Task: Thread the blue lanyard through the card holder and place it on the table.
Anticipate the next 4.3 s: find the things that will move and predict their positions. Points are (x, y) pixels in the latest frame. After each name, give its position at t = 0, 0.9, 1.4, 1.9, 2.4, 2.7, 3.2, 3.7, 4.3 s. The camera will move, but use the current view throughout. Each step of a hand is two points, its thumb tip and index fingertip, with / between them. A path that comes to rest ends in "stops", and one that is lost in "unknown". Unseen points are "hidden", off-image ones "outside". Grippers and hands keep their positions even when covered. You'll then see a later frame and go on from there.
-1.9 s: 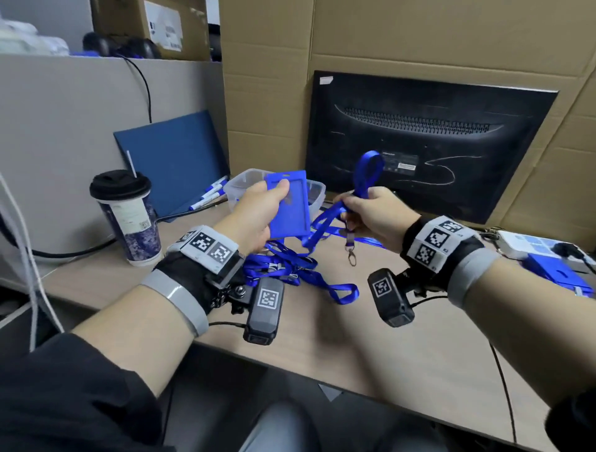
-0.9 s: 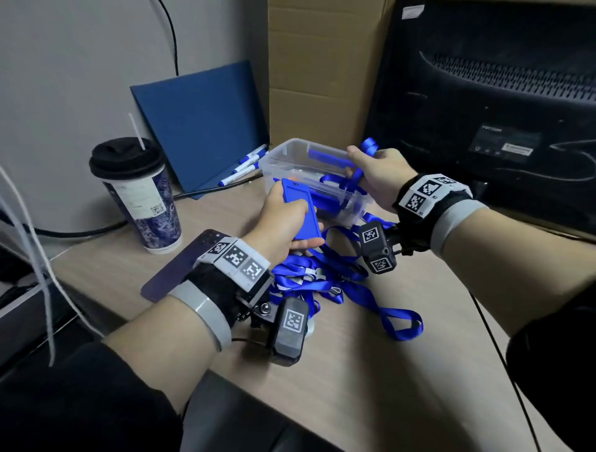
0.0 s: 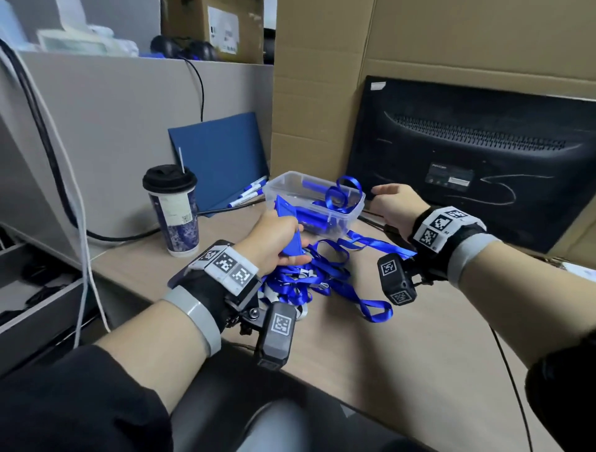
blue card holder: (290, 226) (285, 222) (296, 222) (306, 200) (351, 197) (358, 200) (355, 202) (421, 258) (435, 246)
blue lanyard with white clip: hidden (313, 268) (317, 233) (349, 206) (399, 257) (420, 264) (427, 265) (491, 326) (482, 337)
left hand: (293, 228)/(299, 219) (293, 259)/(304, 240) (307, 251)/(310, 238) (334, 217)/(332, 206) (381, 208)/(381, 189) (393, 226)/(386, 199) (368, 226)/(367, 207) (437, 283)/(443, 267) (458, 268)/(464, 250)
right hand: (372, 204)/(368, 193) (319, 278)/(320, 265) (322, 214)/(327, 224) (380, 210)/(383, 188) (383, 222)/(381, 220) (412, 210)/(405, 212) (541, 153)/(521, 159) outside (481, 273)/(489, 283)

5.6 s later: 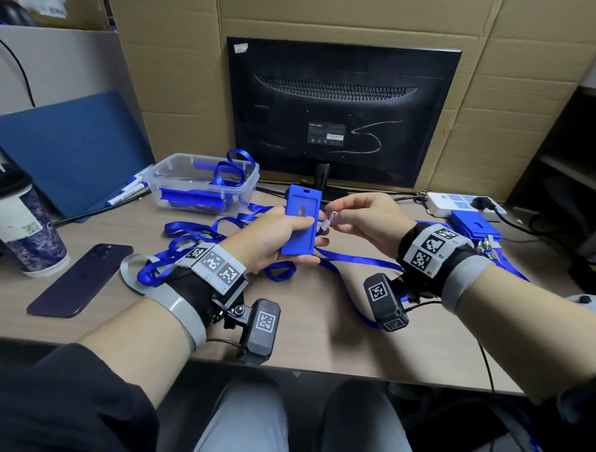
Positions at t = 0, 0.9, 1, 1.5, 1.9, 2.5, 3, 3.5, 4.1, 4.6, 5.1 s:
blue card holder: (302, 218) (306, 245) (305, 244) (312, 238) (338, 209) (442, 195) (443, 246) (423, 253) (433, 253) (445, 255) (443, 252)
blue lanyard with white clip: (345, 266) (341, 275) (340, 274) (345, 277) (343, 268) (343, 237) (373, 242) (358, 232) (332, 227) (348, 229) (336, 238)
left hand: (310, 221)/(322, 218) (319, 233)/(317, 240) (317, 231)/(316, 237) (317, 228)/(320, 230) (317, 183)/(301, 185) (320, 203)/(342, 203) (335, 241)/(325, 237) (320, 245)/(283, 215) (289, 238)/(256, 230) (321, 233)/(294, 226) (299, 234)/(260, 225)
right hand: (336, 222)/(330, 212) (327, 220)/(321, 212) (326, 220)/(321, 211) (331, 210)/(332, 208) (347, 207)/(342, 207) (468, 211)/(455, 189) (462, 250)/(457, 241) (404, 263)/(420, 252) (385, 260)/(408, 263) (398, 269)/(418, 267) (405, 265)/(426, 259)

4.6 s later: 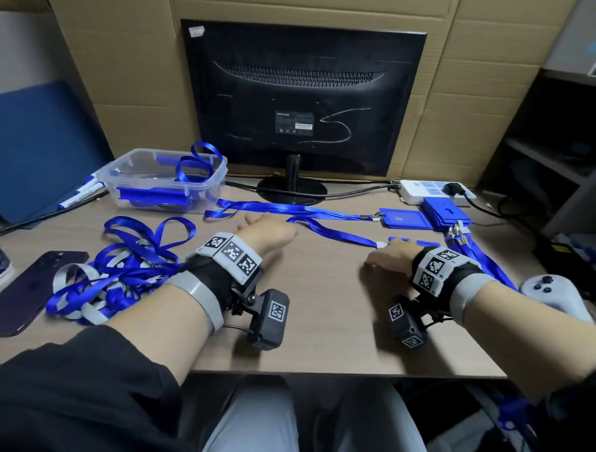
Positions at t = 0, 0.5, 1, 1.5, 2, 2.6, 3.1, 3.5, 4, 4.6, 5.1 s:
blue lanyard with white clip: (307, 224) (297, 235) (308, 230) (303, 229) (329, 237) stops
blue card holder: (445, 210) (445, 210) (445, 210) (445, 210) (445, 210) (445, 210) (444, 203) (446, 171) (374, 198) (279, 220) (269, 240)
blue lanyard with metal clip: hidden hidden hidden hidden hidden hidden hidden (505, 242) (492, 343) (351, 324) (335, 322)
left hand: (289, 228)/(262, 222) (268, 230)/(226, 222) (287, 229)/(257, 212) (288, 224)/(253, 223) (298, 205)/(281, 222) (379, 209)/(375, 215) (382, 214)/(375, 219) (419, 201)/(410, 167) (387, 186)/(372, 190) (306, 196)/(300, 205) (291, 210)/(283, 226)
right hand: (369, 259)/(389, 256) (376, 255)/(397, 248) (374, 255)/(394, 239) (372, 254)/(394, 240) (389, 247)/(414, 231) (444, 222)/(458, 226) (444, 216)/(460, 213) (453, 185)/(467, 182) (406, 196)/(401, 208) (324, 206)/(317, 215) (301, 216)/(307, 215)

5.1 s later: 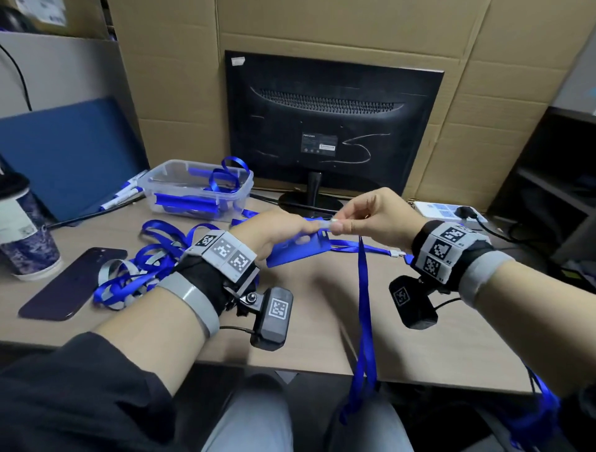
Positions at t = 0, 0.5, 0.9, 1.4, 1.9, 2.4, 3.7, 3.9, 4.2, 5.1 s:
blue card holder: (300, 248) (316, 238) (311, 217) (281, 196) (172, 189) (172, 198) (157, 200) (180, 205) (128, 186) (345, 229)
blue lanyard with metal clip: (365, 322) (330, 269) (317, 272) (311, 237) (245, 143) (223, 174) (228, 180) stops
blue lanyard with white clip: hidden hidden hidden hidden (221, 278) (221, 278) (213, 270) (198, 248) (179, 184) (364, 264)
left hand: (321, 222)/(312, 235) (336, 205)/(321, 238) (327, 187)/(320, 219) (282, 166)/(290, 185) (171, 199)/(174, 192) (170, 201)/(164, 195) (169, 239)/(177, 213) (193, 239)/(194, 224) (134, 213)/(131, 197) (352, 266)/(359, 244)
right hand: (332, 227)/(336, 227) (383, 168)/(379, 167) (345, 229)/(343, 216) (299, 224)/(297, 239) (232, 142)/(229, 143) (221, 173)/(222, 164) (201, 267)/(210, 265) (189, 202)/(197, 208) (214, 154)/(232, 163) (396, 169)/(402, 191)

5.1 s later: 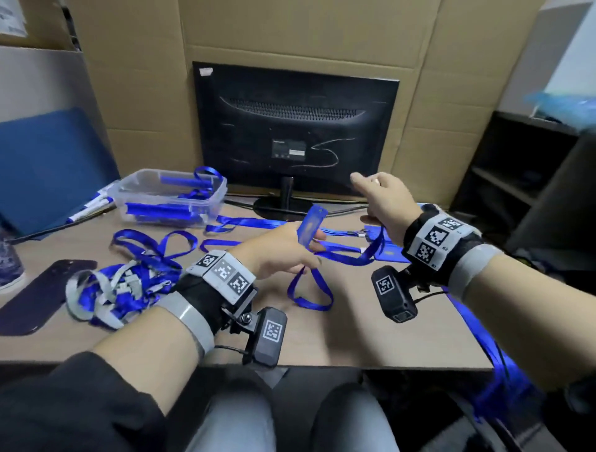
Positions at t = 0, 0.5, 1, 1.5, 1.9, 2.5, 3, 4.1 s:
blue card holder: (310, 228) (281, 231) (277, 256) (276, 258) (274, 259) (276, 260) (278, 250) (312, 227)
blue lanyard with white clip: (331, 261) (318, 279) (316, 280) (303, 281) (301, 281) stops
left hand: (318, 262)/(325, 242) (296, 226)/(297, 234) (291, 242)/(291, 245) (291, 247)/(288, 251) (288, 247)/(281, 253) (291, 250)/(286, 256) (287, 239)/(281, 243) (299, 217)/(307, 216)
right hand: (354, 170)/(361, 190) (311, 232)/(316, 231) (316, 236)/(317, 233) (304, 238)/(308, 239) (307, 244)/(302, 240) (305, 238)/(302, 240) (303, 228)/(292, 225) (323, 223)/(314, 210)

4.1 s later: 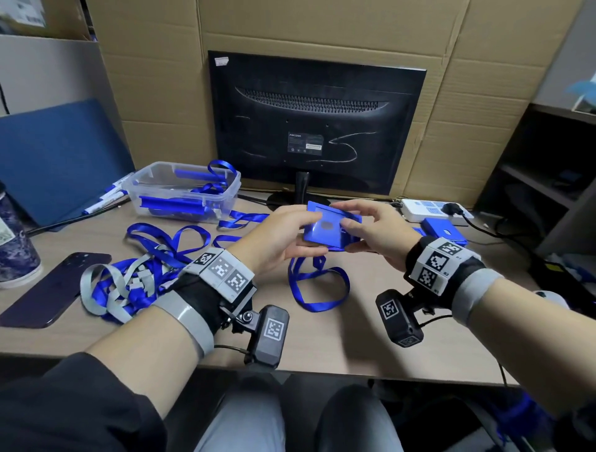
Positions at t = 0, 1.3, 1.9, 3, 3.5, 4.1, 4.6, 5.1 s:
blue card holder: (331, 226) (402, 226) (400, 248) (401, 248) (413, 252) stops
blue lanyard with white clip: (317, 280) (321, 214) (325, 223) (323, 228) (339, 217) stops
blue card holder: (443, 229) (443, 229) (443, 229) (443, 229) (443, 229) (443, 229) (448, 225) (427, 212)
left hand: (317, 216)/(326, 214) (296, 215)/(279, 202) (297, 226)/(273, 216) (300, 238)/(295, 237) (331, 218)/(327, 222) (382, 230)/(384, 235) (387, 234)/(389, 236) (415, 226)/(418, 187)
right hand: (342, 222)/(333, 208) (407, 242)/(395, 213) (409, 256)/(390, 238) (387, 261)/(415, 255) (414, 247)/(437, 239) (434, 238)/(450, 239) (439, 230)/(453, 233) (446, 220)/(453, 220)

